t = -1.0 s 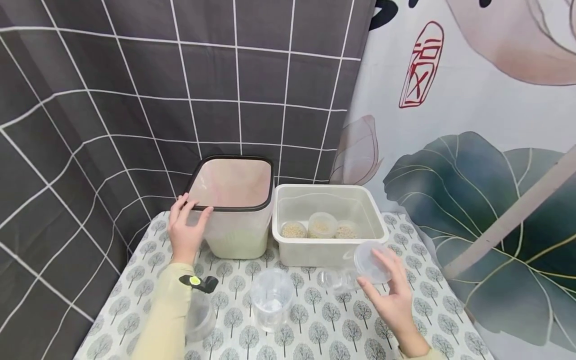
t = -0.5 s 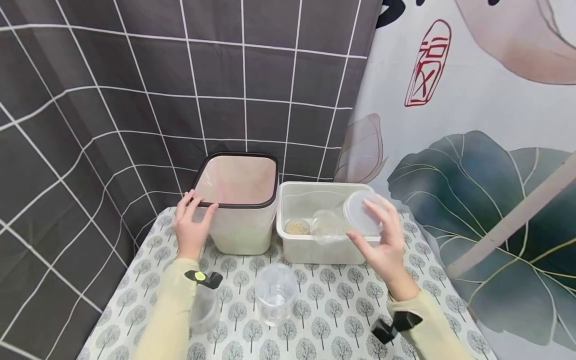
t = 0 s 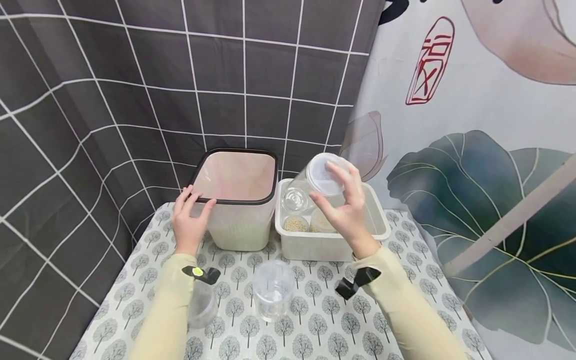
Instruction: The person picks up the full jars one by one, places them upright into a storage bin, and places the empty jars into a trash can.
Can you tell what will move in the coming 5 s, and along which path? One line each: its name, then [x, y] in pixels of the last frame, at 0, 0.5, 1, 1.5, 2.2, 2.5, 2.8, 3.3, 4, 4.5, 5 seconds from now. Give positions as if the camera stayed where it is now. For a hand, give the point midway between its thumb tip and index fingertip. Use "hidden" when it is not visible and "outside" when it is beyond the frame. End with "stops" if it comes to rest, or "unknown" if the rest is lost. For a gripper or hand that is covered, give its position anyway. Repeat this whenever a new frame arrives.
tall narrow clear plastic jar with lid: [314, 184] [289, 167] [264, 168] [257, 182] hidden hidden hidden hidden hidden hidden hidden
right hand: [323, 179] [297, 160] [266, 161] [258, 180] [269, 200] [275, 203] [278, 206] [282, 220] [287, 247] [289, 271] [285, 285]

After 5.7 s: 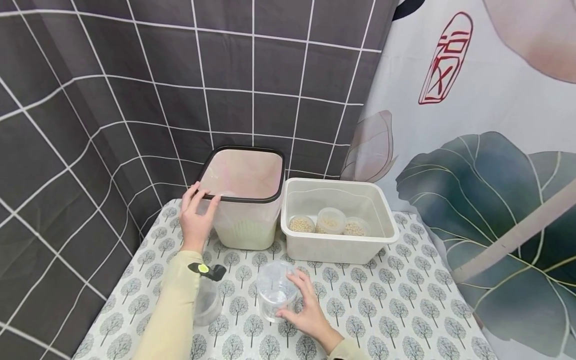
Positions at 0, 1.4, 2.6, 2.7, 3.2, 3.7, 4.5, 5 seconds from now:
large wide clear plastic jar with lid: [278, 290] [291, 250] [284, 180] [285, 176] [276, 165] [273, 161] [249, 189] [249, 189]
right hand: [285, 298] [304, 256] [301, 186] [300, 182] [292, 170] [288, 166] [277, 188] [279, 194]

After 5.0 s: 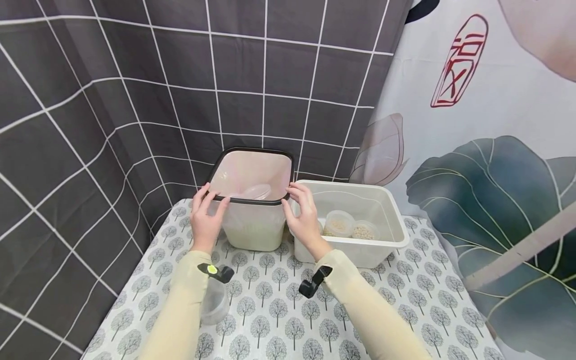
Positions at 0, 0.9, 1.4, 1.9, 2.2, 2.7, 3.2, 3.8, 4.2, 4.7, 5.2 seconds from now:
short frosted plastic jar with lid: [213, 302] [213, 302] [213, 302] [213, 302] [213, 302] [213, 302] [206, 300] [216, 295] [229, 280] [239, 277] [251, 270]
left hand: [226, 197] [226, 194] [217, 198] [192, 206] [184, 209] [170, 216] [169, 218] [176, 214] [183, 209] [197, 200] [213, 191]
right hand: [289, 196] [286, 204] [282, 213] [253, 242] [235, 266] [216, 292] [204, 305] [216, 297] [231, 282] [241, 280] [254, 275]

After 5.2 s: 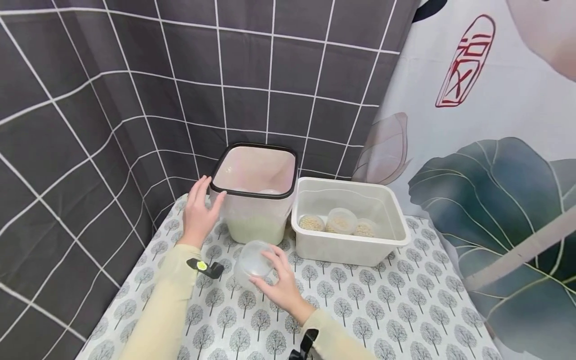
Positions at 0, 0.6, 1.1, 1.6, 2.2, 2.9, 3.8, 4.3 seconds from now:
short frosted plastic jar with lid: [255, 264] [266, 257] [274, 251] [280, 242] [286, 224] [287, 199] [280, 170] [275, 173]
right hand: [259, 269] [271, 263] [280, 256] [286, 248] [291, 231] [293, 207] [284, 175] [278, 177]

